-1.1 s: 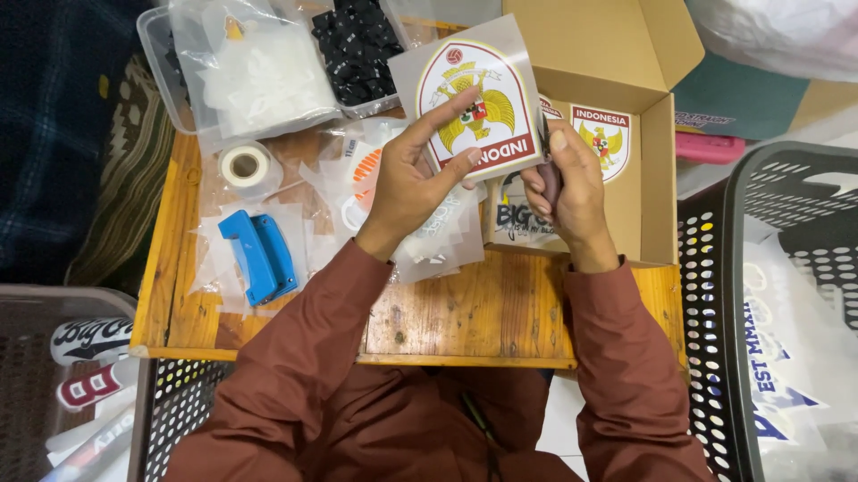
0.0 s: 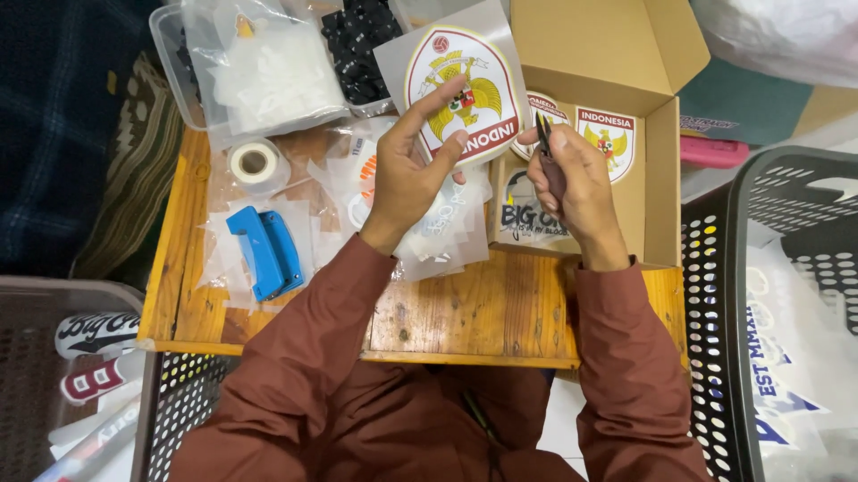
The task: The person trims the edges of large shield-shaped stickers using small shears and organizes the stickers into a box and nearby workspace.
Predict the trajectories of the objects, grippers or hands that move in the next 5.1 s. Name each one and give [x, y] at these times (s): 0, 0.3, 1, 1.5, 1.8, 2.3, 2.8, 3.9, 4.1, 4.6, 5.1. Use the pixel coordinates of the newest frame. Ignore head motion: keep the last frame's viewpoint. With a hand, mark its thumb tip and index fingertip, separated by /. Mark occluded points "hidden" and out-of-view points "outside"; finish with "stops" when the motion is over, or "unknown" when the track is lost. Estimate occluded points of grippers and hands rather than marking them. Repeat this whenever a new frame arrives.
shield sticker sheets with translucent backing: [459, 94] [464, 97] [462, 98] [459, 98] [463, 104] [495, 122] [494, 123] [494, 122] [496, 123] [480, 125] [444, 131]
left hand: [466, 137]/[460, 83] [469, 140]/[465, 87] [465, 139]/[462, 88] [466, 138]/[459, 86] [469, 142]/[463, 88] [494, 167]/[498, 108] [495, 166]/[496, 107] [497, 166]/[502, 109] [500, 167]/[500, 108] [482, 153]/[475, 116] [455, 150]/[435, 151]
right hand: [557, 134]/[523, 143] [553, 136]/[524, 145] [548, 135]/[528, 144] [544, 137]/[522, 149] [538, 139]/[523, 157] [559, 137]/[530, 141] [564, 136]/[534, 128] [564, 138]/[528, 134] [564, 138]/[529, 134] [545, 151]/[513, 140] [558, 154]/[512, 144]

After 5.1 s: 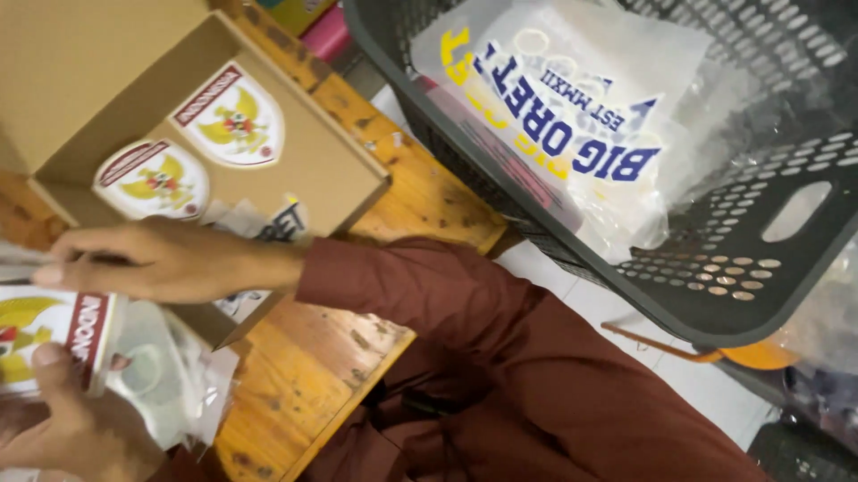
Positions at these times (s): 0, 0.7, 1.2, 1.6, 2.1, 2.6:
shield sticker sheets with translucent backing: [13, 337] [35, 339] [3, 339] outside [21, 346] [62, 347]
small dark shears: [74, 265] [94, 263] [93, 274] [82, 278] [125, 291] hidden
left hand: [48, 341]/[51, 348] [35, 347]/[87, 376] [41, 343]/outside [47, 345]/outside [20, 375]/[50, 386] [97, 359]/[54, 348]
right hand: [68, 287]/[56, 298] [73, 284]/[59, 281] [62, 297]/[115, 313] [42, 300]/[104, 315] [129, 323]/[161, 300] [477, 42]/[501, 50]

